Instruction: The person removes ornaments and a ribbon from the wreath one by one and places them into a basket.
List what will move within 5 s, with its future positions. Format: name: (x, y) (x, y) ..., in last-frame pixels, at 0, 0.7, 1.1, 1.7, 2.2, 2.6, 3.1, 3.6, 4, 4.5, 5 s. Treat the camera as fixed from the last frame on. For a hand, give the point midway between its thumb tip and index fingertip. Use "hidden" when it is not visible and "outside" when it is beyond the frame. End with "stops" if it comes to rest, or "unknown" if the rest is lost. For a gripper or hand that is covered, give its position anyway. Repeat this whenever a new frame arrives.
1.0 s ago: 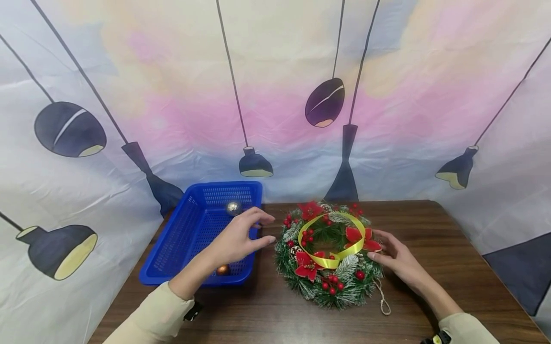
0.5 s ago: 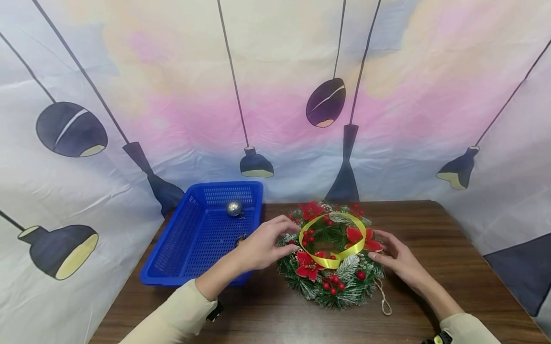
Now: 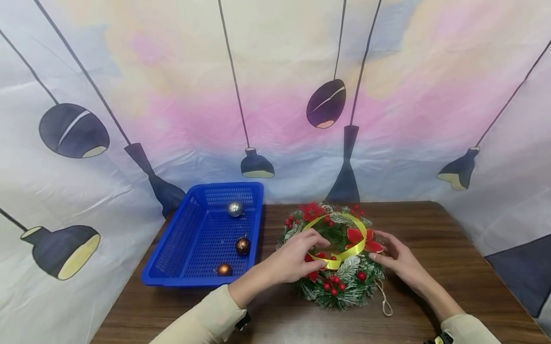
yellow satin ribbon: (333, 241) (333, 241) (335, 238) (335, 237) (335, 236) (335, 235) (338, 227) (319, 216) (303, 209) (288, 203) (254, 191)
left hand: (322, 256) (337, 256) (339, 256) (339, 259) (338, 261) (337, 254) (328, 234) (305, 213) (286, 203) (269, 191) (244, 176)

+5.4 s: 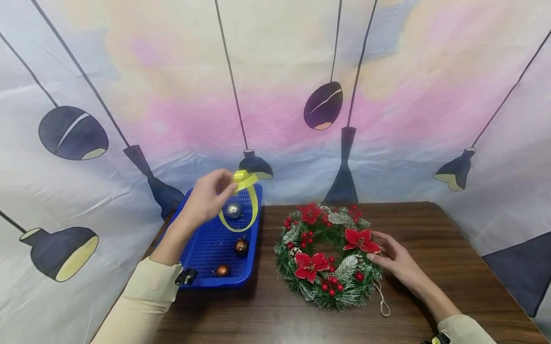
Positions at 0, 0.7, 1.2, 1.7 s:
yellow satin ribbon: (240, 198) (227, 213) (223, 220) (231, 231)
left hand: (228, 183) (215, 198) (215, 209) (227, 227)

